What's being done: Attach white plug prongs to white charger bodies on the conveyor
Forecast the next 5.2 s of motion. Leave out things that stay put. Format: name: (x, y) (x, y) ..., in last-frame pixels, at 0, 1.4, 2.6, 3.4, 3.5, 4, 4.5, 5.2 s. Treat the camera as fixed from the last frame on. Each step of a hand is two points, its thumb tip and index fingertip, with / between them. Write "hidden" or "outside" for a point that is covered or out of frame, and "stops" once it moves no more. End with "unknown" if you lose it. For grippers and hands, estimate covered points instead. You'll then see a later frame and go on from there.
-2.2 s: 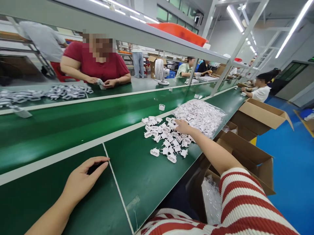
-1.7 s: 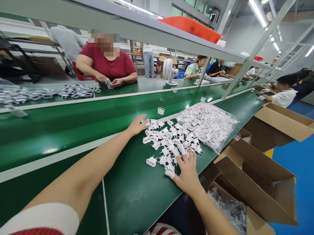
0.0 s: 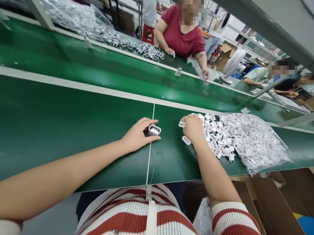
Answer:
white charger body: (154, 131) (153, 133) (152, 135) (156, 138) (156, 138) (156, 133) (150, 130) (121, 101)
white two-pin plug cap: (183, 123) (157, 125) (148, 131) (152, 135) (154, 125) (153, 119) (155, 120) hidden
left hand: (160, 137)/(159, 124) (158, 140)/(159, 135) (158, 138)/(157, 135) (153, 137)/(157, 130) (156, 140)/(157, 128) (157, 133)/(154, 124) (158, 130)/(152, 123) (150, 85)/(137, 77)
right hand: (187, 125)/(182, 123) (163, 128)/(165, 125) (161, 132)/(158, 130) (154, 141)/(159, 128) (157, 136)/(160, 132) (157, 137)/(157, 122) (164, 133)/(162, 120) (180, 133)/(175, 124)

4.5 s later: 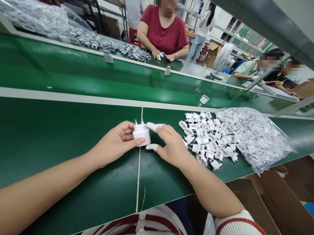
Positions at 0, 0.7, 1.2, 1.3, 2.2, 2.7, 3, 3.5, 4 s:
white charger body: (141, 136) (107, 108) (82, 87) (82, 87) (82, 87) (82, 87) (82, 87) hidden hidden
white two-pin plug cap: (140, 126) hidden hidden hidden (56, 72) (56, 72) hidden hidden hidden
white charger body: (204, 99) (204, 99) (201, 98) (198, 98) (147, 145) (143, 144) (139, 145) stops
white two-pin plug cap: hidden (170, 131) (160, 135) (161, 135) (162, 135) (148, 142) (145, 143) stops
left hand: (146, 137)/(139, 129) (135, 84)/(118, 76) (197, 104)/(194, 95) (195, 103)/(193, 98) (150, 153)/(155, 131) (152, 148)/(154, 144) (150, 148)/(152, 146) stops
right hand: (155, 139)/(151, 124) (175, 136)/(168, 127) (164, 144)/(160, 139) (164, 145)/(161, 141) (163, 137)/(161, 127) (157, 140)/(150, 137) (155, 143)/(148, 141) (157, 141)/(150, 143) (159, 141)/(148, 142)

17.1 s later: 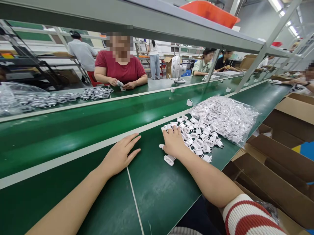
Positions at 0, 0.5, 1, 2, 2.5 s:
white two-pin plug cap: hidden (161, 136) (150, 145) (145, 152) (151, 145)
left hand: (139, 149)/(142, 137) (141, 151)/(142, 142) (141, 152)/(141, 142) (138, 135)/(133, 140) (170, 113)/(162, 107)
right hand: (164, 145)/(163, 131) (164, 147)/(154, 142) (157, 152)/(148, 151) (153, 155)/(142, 153) (158, 145)/(146, 147)

